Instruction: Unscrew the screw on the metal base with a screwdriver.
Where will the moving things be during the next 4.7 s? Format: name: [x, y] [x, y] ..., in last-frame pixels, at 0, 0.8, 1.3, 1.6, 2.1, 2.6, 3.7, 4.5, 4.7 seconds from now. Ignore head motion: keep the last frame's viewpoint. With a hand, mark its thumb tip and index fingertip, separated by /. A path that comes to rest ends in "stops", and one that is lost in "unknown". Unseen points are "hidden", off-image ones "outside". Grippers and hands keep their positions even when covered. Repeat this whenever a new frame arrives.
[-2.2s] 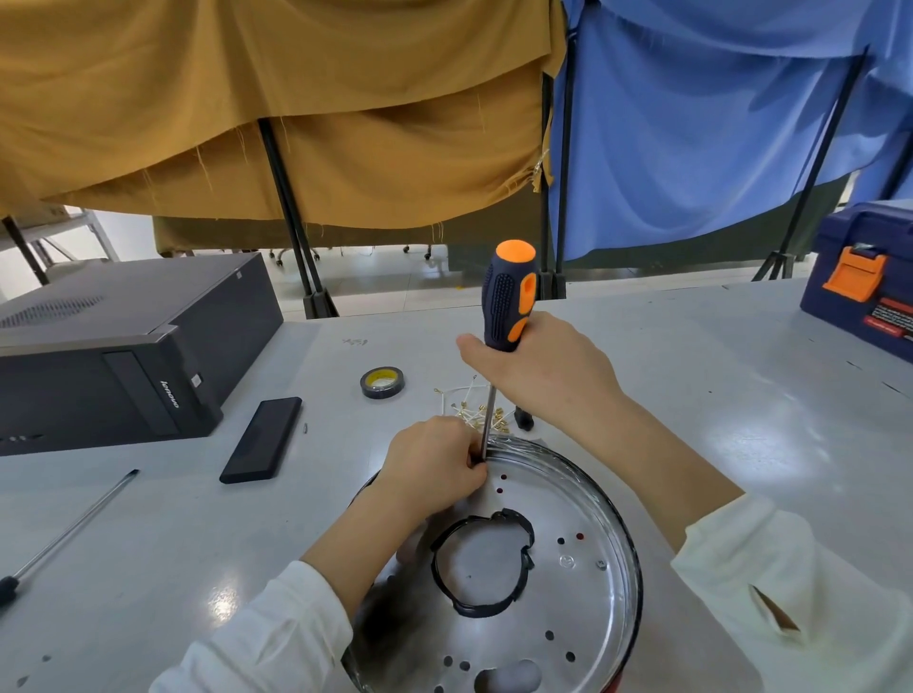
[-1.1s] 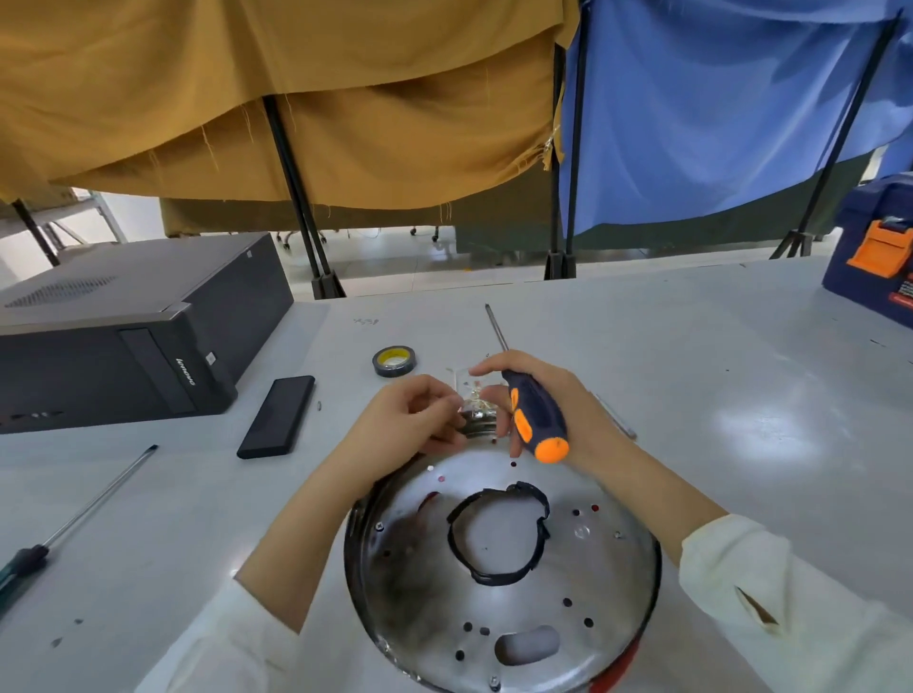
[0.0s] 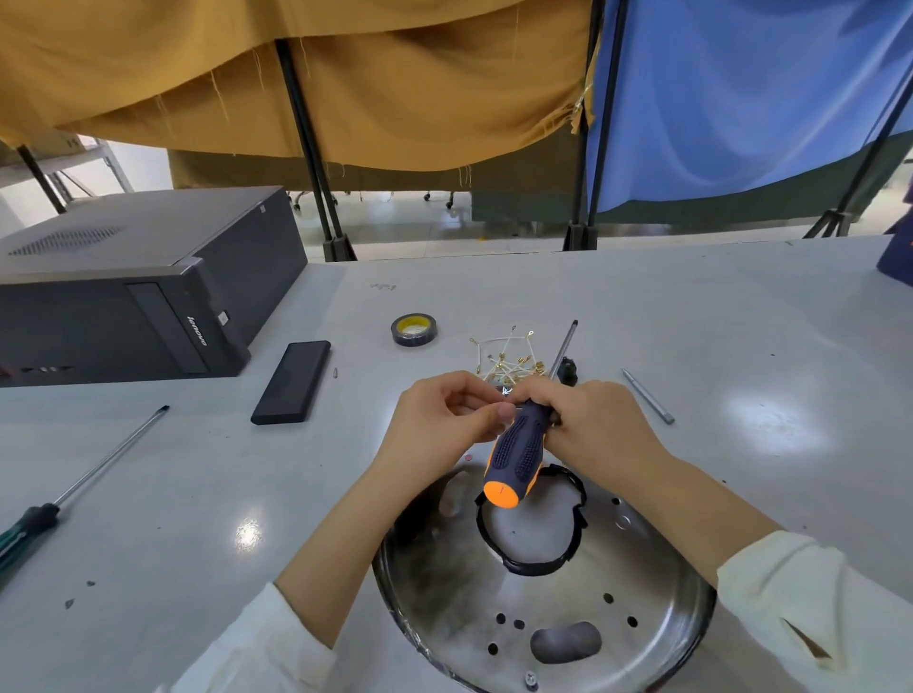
navy and orange screwdriver: [526, 432] [521, 453] [519, 454] [517, 456] [521, 448] [545, 410] [552, 417] [559, 394] [593, 372]
round metal base: [544, 550] [541, 539] [543, 539] [544, 541] [537, 542] [563, 532] [524, 532] [527, 565] [529, 555]
small metal screw: [506, 403] hidden hidden hidden [392, 374] stops
left hand: [510, 407]/[503, 404] [398, 346]/[399, 356] [389, 364]/[388, 370] [388, 362]/[388, 360] [436, 410]/[434, 406] [457, 402]/[453, 373] [449, 408]/[455, 405] [502, 433]/[497, 404] [511, 432]/[511, 397]
right hand: [535, 417]/[513, 408] [522, 443]/[496, 418] [519, 447]/[497, 423] [521, 445]/[497, 423] [524, 444]/[505, 418] [545, 407]/[526, 389] [565, 412]/[543, 394] [549, 394]/[527, 359] [531, 378]/[531, 344]

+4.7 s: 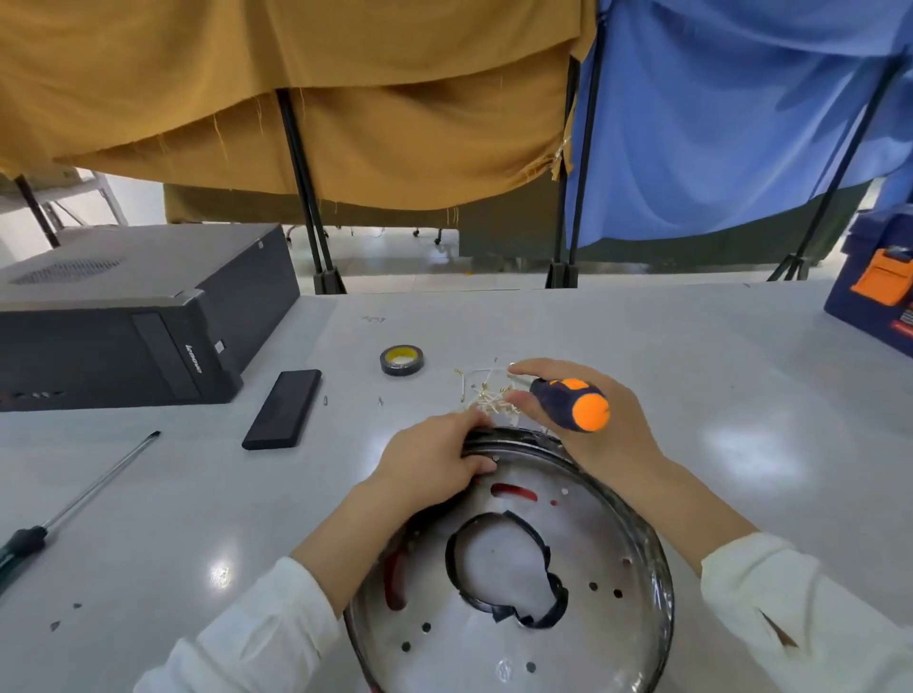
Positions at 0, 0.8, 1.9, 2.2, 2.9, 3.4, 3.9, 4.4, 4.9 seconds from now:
navy and orange screwdriver: [562, 399] [591, 328] [572, 336] [550, 325] [519, 293] [551, 305] [552, 312] [562, 292] [563, 309]
left hand: [492, 456]/[492, 423] [492, 455]/[484, 424] [492, 451]/[484, 420] [492, 451]/[485, 421] [491, 451]/[486, 422] [492, 453]/[485, 425] [494, 452]/[486, 426] [477, 433]/[501, 432] [458, 435]/[484, 422]
right hand: [507, 404]/[508, 373] [537, 333]/[564, 376] [521, 341]/[546, 385] [508, 333]/[544, 380] [496, 310]/[516, 355] [521, 317]/[531, 364] [519, 324]/[532, 373] [509, 297]/[525, 348] [525, 332]/[551, 364]

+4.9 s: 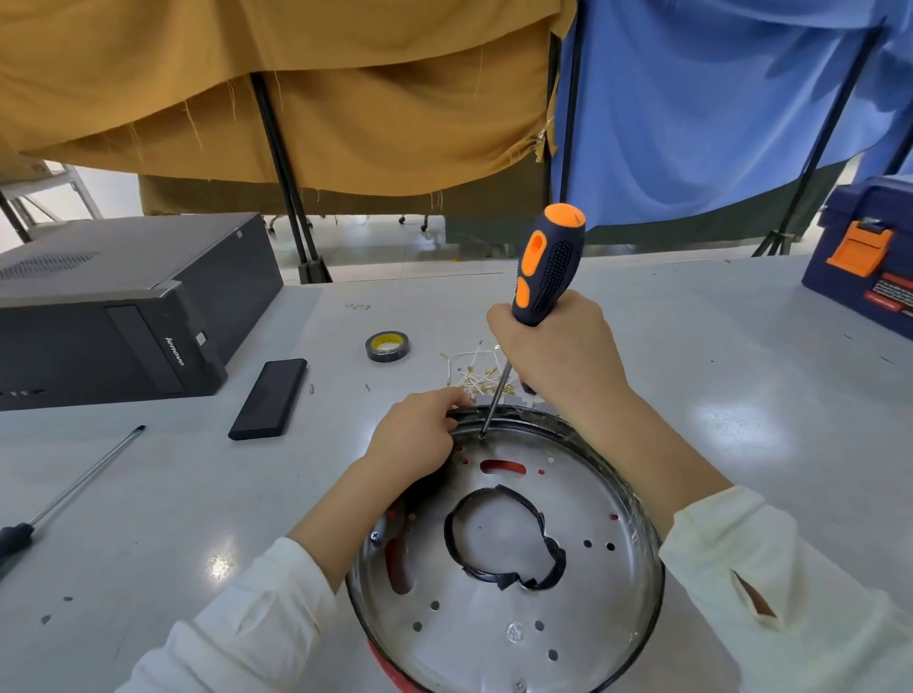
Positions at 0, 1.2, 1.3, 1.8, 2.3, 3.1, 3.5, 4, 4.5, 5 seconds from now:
navy and orange screwdriver: [539, 286] [490, 272] [504, 266] [514, 258] [500, 278] [500, 272] [491, 274] [474, 276] [426, 316] [483, 278]
right hand: [504, 311]/[530, 341] [447, 286]/[477, 309] [458, 271]/[469, 303] [455, 286]/[493, 311] [452, 295]/[471, 305] [455, 290]/[480, 289] [440, 302]/[480, 321] [433, 292]/[459, 293] [378, 362]/[424, 364] [431, 283]/[457, 306]

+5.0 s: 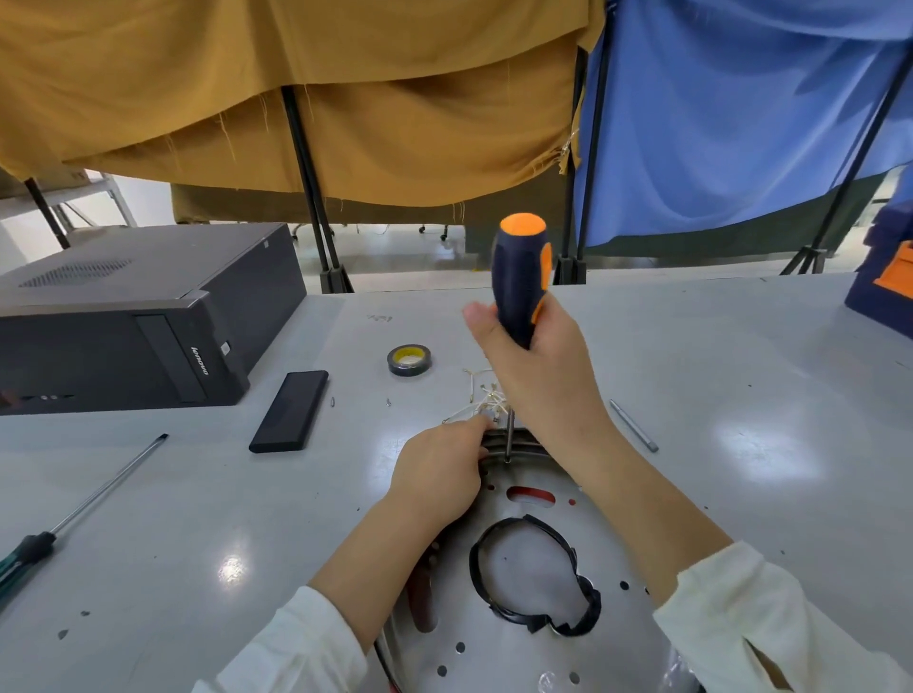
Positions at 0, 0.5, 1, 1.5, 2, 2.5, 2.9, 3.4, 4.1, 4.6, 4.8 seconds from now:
navy and orange screwdriver: [519, 300] [532, 291] [568, 284] [526, 282] [521, 280] [540, 294] [535, 276] [520, 280] [539, 275] stops
right hand: [464, 304]/[491, 329] [478, 315]/[508, 317] [501, 291]/[537, 322] [486, 300]/[503, 292] [484, 300]/[518, 296] [545, 301]/[496, 299] [513, 297]/[514, 300] [518, 299]/[503, 304] [535, 286]/[504, 290] [534, 290]/[500, 294] [514, 301]/[526, 298]

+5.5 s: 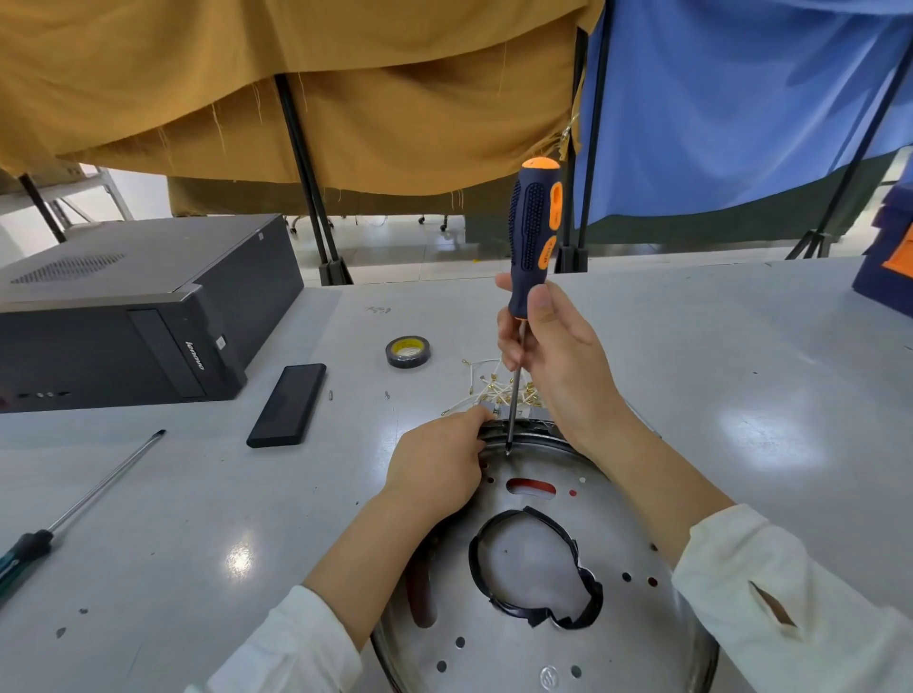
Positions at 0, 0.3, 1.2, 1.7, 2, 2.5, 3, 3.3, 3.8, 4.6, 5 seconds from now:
navy and orange screwdriver: [532, 259] [534, 259] [529, 260] [536, 259] [554, 263] [571, 269] [558, 262] [545, 267] [553, 264] [564, 352] [522, 435]
small metal screw: [508, 453] [508, 454] [506, 453] [508, 451] [509, 451] [511, 448] [513, 446] [513, 446] [513, 447] [502, 423] hidden
left hand: [475, 430]/[490, 415] [474, 429]/[492, 412] [475, 429]/[493, 412] [471, 442]/[497, 422] [496, 442]/[505, 428] [512, 446]/[509, 439] [512, 444]/[510, 438] [511, 444]/[508, 438] [512, 440]/[508, 437] [502, 421]/[503, 426] [428, 375]/[428, 378]
right hand: [531, 286]/[498, 280] [500, 298]/[527, 291] [538, 282]/[492, 280] [538, 282]/[500, 284] [505, 297]/[530, 289] [516, 288]/[533, 320] [504, 290]/[540, 304] [493, 306]/[551, 321] [518, 307]/[559, 321] [527, 366]/[511, 333] [518, 455]/[499, 416]

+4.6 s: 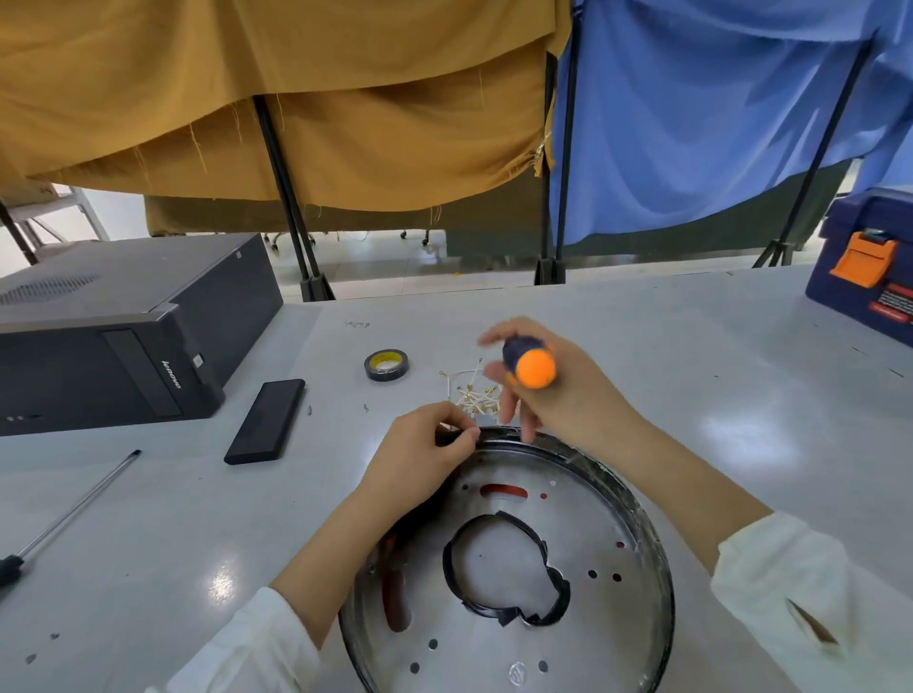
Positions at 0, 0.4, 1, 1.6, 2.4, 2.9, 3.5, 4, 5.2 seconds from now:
navy and orange screwdriver: [528, 360] [494, 441] [487, 454] [484, 456] [514, 434] [492, 431] [481, 442] [505, 452] [515, 367]
round metal base: [506, 576] [513, 577] [514, 584] [513, 581] [529, 578] [515, 583] [490, 593] [486, 587] [493, 586]
small metal screw: [474, 430] hidden hidden [357, 404] stops
left hand: [474, 429]/[476, 433] [403, 386]/[402, 389] [344, 417]/[357, 416] [349, 403]/[357, 394] [429, 479]/[426, 475] [462, 453]/[459, 420] [447, 454]/[430, 468] [426, 456]/[415, 469] [455, 438]/[451, 452]
right hand: [494, 374]/[477, 344] [491, 461]/[471, 424] [481, 466]/[472, 436] [477, 464]/[468, 434] [519, 452]/[503, 422] [488, 449]/[477, 423] [484, 455]/[470, 432] [506, 462]/[491, 440] [466, 380]/[481, 365]

